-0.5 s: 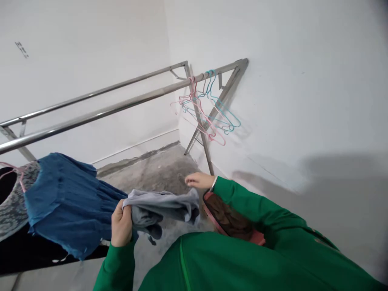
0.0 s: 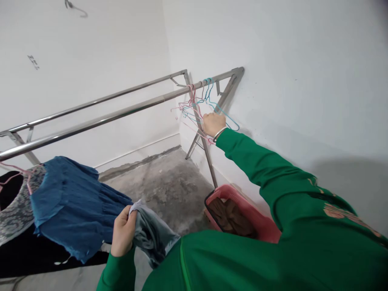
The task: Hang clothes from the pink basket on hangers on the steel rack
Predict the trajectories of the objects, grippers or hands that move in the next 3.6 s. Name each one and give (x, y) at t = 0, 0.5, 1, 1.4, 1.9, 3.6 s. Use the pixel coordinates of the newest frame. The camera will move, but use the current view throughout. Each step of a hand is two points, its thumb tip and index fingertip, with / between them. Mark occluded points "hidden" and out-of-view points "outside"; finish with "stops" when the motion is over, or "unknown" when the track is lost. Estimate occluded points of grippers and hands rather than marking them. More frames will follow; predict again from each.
light grey shirt: (152, 233) (151, 233) (158, 223) (148, 217) (151, 215) (156, 217)
pink hanger: (195, 118) (193, 116) (201, 140) (206, 208) (183, 219) (168, 209)
left hand: (139, 207)/(138, 214) (135, 206)/(135, 212) (139, 202)/(140, 205) (134, 188)/(133, 191) (142, 193)/(142, 193) (151, 199)/(153, 201)
right hand: (203, 125)/(205, 120) (205, 117)/(207, 116) (224, 141)/(225, 142) (218, 198)/(211, 192) (186, 214)/(179, 213) (167, 205)/(162, 207)

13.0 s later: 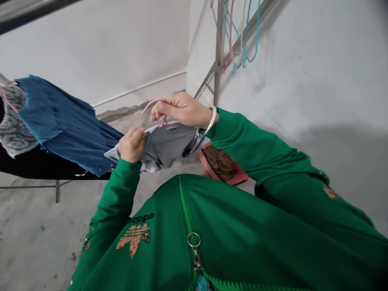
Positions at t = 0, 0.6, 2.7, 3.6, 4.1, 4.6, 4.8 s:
light grey shirt: (170, 145) (177, 147) (169, 165) (161, 142) (161, 148) (171, 150) (176, 144)
pink hanger: (165, 129) (172, 130) (171, 143) (155, 126) (146, 128) (140, 130) (140, 108)
left hand: (144, 133)/(145, 132) (143, 141)/(144, 136) unknown
right hand: (157, 98)/(161, 110) (158, 101)/(168, 115) (172, 131)/(184, 139) (183, 120)/(184, 120) (188, 119)/(183, 115) (195, 142)/(198, 146) (205, 128)/(199, 130)

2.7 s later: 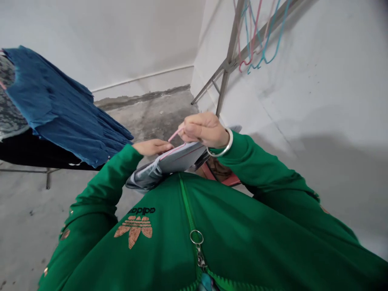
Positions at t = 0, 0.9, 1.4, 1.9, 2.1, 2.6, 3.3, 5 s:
light grey shirt: (170, 162) (161, 137) (162, 143) (172, 147) (178, 140) (151, 121) (115, 119) (127, 137)
pink hanger: (182, 141) (162, 118) (145, 120) (128, 126) (133, 98) (52, 55) (3, 59) hidden
olive khaki garment: (219, 170) (219, 170) (219, 170) (219, 170) (219, 170) (219, 170) hidden (212, 157)
right hand: (186, 129)/(195, 138) (189, 116)/(189, 117) (196, 116)/(191, 112) (203, 141)/(204, 146) (217, 128)/(209, 129) (153, 97)/(155, 104) (95, 102)/(101, 110) (220, 149)/(220, 151)

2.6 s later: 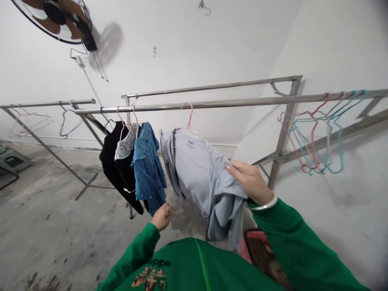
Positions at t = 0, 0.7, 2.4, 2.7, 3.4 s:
light grey shirt: (200, 178) (166, 163) (182, 147) stops
pink hanger: (188, 136) (161, 129) hidden hidden hidden
olive khaki garment: (266, 259) hidden (258, 260) (262, 257) (276, 241)
left hand: (171, 211)/(174, 208) (165, 222)/(169, 223) (230, 289)/(232, 288) (240, 281)/(239, 283) unknown
right hand: (225, 166)/(221, 170) (174, 153)/(174, 158) (276, 252)/(276, 256) unknown

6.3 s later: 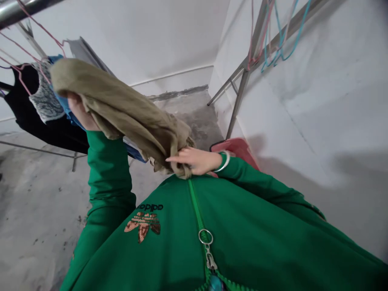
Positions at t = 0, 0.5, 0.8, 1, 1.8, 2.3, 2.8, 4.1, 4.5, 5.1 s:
olive khaki garment: (130, 117) (122, 137) (118, 146) (156, 136) (181, 128) (151, 134) (180, 149) (171, 154) (166, 155) (165, 148)
right hand: (188, 170)/(172, 163) (174, 154)/(170, 141) (195, 114)/(196, 120) (224, 81)/(224, 93) (208, 121)/(205, 104) (192, 154)/(188, 150) (181, 126)/(180, 126) (216, 77)/(217, 70) unknown

